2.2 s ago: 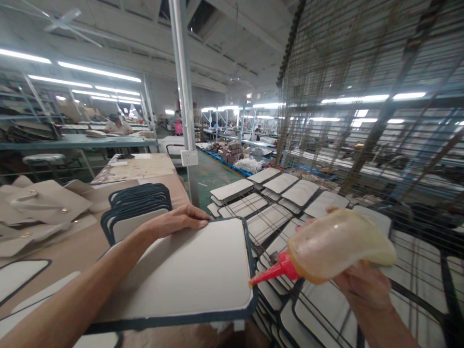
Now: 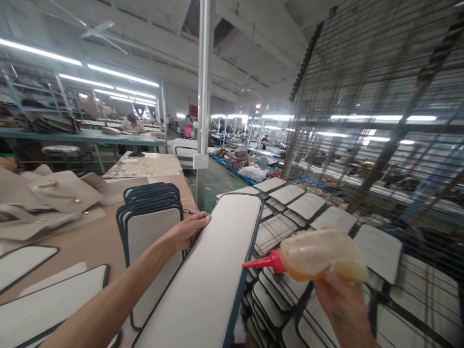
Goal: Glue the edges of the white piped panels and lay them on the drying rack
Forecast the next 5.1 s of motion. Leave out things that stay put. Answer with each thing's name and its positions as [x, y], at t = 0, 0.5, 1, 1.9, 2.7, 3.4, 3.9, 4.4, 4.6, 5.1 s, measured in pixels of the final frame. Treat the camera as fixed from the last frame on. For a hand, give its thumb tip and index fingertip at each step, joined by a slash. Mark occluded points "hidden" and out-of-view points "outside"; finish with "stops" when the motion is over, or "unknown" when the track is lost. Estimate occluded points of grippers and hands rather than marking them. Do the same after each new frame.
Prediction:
glue squeeze bottle with red nozzle: [315, 256] [309, 260] [305, 263] hidden [342, 293] [342, 262] [284, 254] [263, 245] [238, 252] [275, 221]
white panel with navy piping: [209, 276] [195, 282] [203, 274] [210, 252] [226, 233] [240, 226] [252, 220] [218, 210] [183, 227] [126, 270]
left hand: [217, 218]/[210, 221] [211, 217]/[208, 221] [211, 214]/[207, 217] [209, 207]/[209, 209] [208, 206]/[214, 203] unknown
right hand: [323, 260]/[329, 230] [319, 268]/[318, 234] [313, 264]/[311, 234] unknown

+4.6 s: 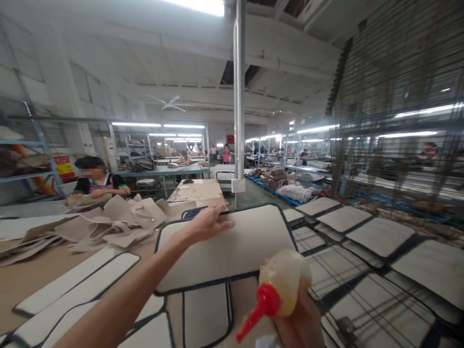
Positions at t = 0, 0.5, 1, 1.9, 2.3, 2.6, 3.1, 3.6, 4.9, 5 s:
glue squeeze bottle with red nozzle: [281, 284] [323, 253] [299, 237] [311, 257] [315, 267] [313, 275] [311, 276] [302, 281] [293, 319] [290, 324]
white panel with navy piping: [226, 249] [185, 283] [165, 297] [165, 294] [174, 290] [190, 287] [199, 291] [207, 290] [214, 269] [213, 270]
left hand: [233, 223]/[231, 210] [200, 247]/[212, 236] [181, 258]/[200, 251] [183, 254]/[195, 250] [187, 251]/[204, 239] [196, 253]/[209, 242] [204, 255]/[214, 244] [210, 251]/[219, 242] [213, 235]/[218, 231] [214, 233]/[217, 229]
right hand: [298, 273]/[281, 263] [337, 252]/[332, 238] [304, 240]/[308, 216] [315, 261]/[318, 230] [315, 270]/[333, 246] [311, 276]/[327, 267] [310, 276]/[324, 265] [302, 283]/[315, 275] [290, 324]/[310, 292] [287, 331]/[306, 298]

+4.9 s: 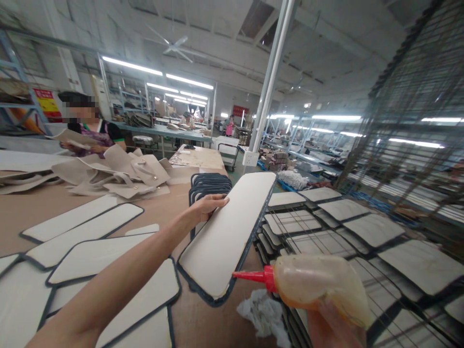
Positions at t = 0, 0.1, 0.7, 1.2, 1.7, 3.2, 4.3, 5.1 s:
glue squeeze bottle with red nozzle: [315, 285] [311, 289] [451, 238] [397, 218] [378, 230] [279, 262] [317, 219] [302, 243]
white panel with navy piping: [231, 232] [229, 233] [223, 240] [220, 260] [217, 260] [244, 239] [235, 236] [230, 241]
left hand: [235, 201]/[234, 199] [234, 199]/[234, 197] [224, 212]/[224, 198] [220, 229]/[229, 213] [217, 226]/[225, 213] [241, 220]/[244, 208] [230, 216]/[236, 208] [227, 217]/[231, 206]
right hand: [316, 289]/[333, 266] [312, 294]/[327, 271] outside [417, 223]/[416, 198] [399, 237]/[387, 202] [295, 252]/[302, 233] [318, 226]/[330, 218] [307, 244]/[318, 227]

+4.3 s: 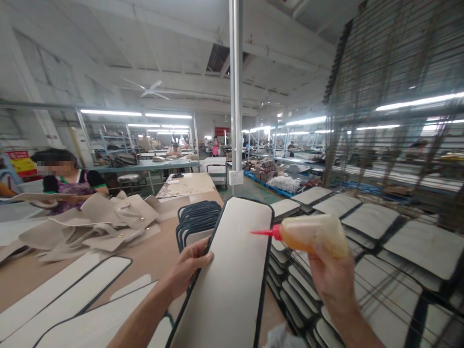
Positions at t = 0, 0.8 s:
glue squeeze bottle with red nozzle: [308, 234] [300, 267]
right hand: [310, 243]/[321, 229] [303, 268]/[312, 242]

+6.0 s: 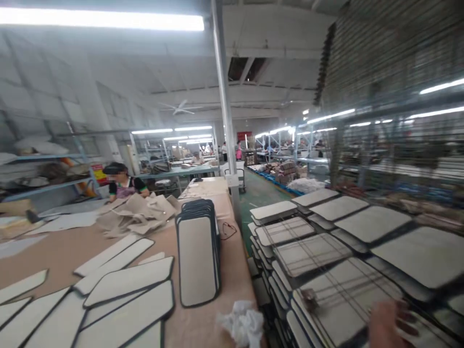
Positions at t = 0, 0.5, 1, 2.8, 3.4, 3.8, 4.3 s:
glue squeeze bottle with red nozzle: hidden hidden [234, 216] [254, 186] [259, 206] [257, 207] [256, 208]
white panel with navy piping: [197, 259] [197, 259] [196, 256] [202, 274] [201, 266] [198, 271] [196, 268]

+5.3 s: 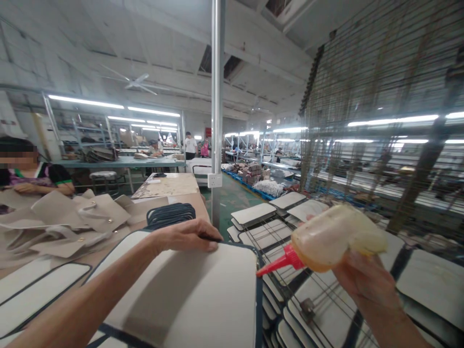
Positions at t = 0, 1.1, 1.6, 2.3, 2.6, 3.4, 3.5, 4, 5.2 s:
glue squeeze bottle with red nozzle: [332, 240] [284, 241] [286, 240] [292, 240] [286, 238] [279, 252] [281, 253] [296, 266] [374, 308]
white panel with navy piping: [185, 295] [133, 311] [139, 302] [182, 282] [188, 281] [175, 312] [178, 310] [201, 288] [236, 242]
left hand: [220, 250]/[219, 252] [178, 246]/[182, 252] [171, 241]/[178, 244] [185, 239]/[186, 240] [188, 236]/[187, 240] [188, 235]/[184, 240] [190, 232]/[183, 238] [205, 222]/[203, 224] [223, 208]/[226, 208]
right hand: [342, 243]/[337, 211] [289, 242]/[287, 214] [289, 242]/[291, 216] [294, 241]/[300, 234] [288, 239]/[295, 228] [279, 252]/[288, 231] [282, 254]/[289, 232] [300, 268]/[303, 241] [376, 308]/[384, 289]

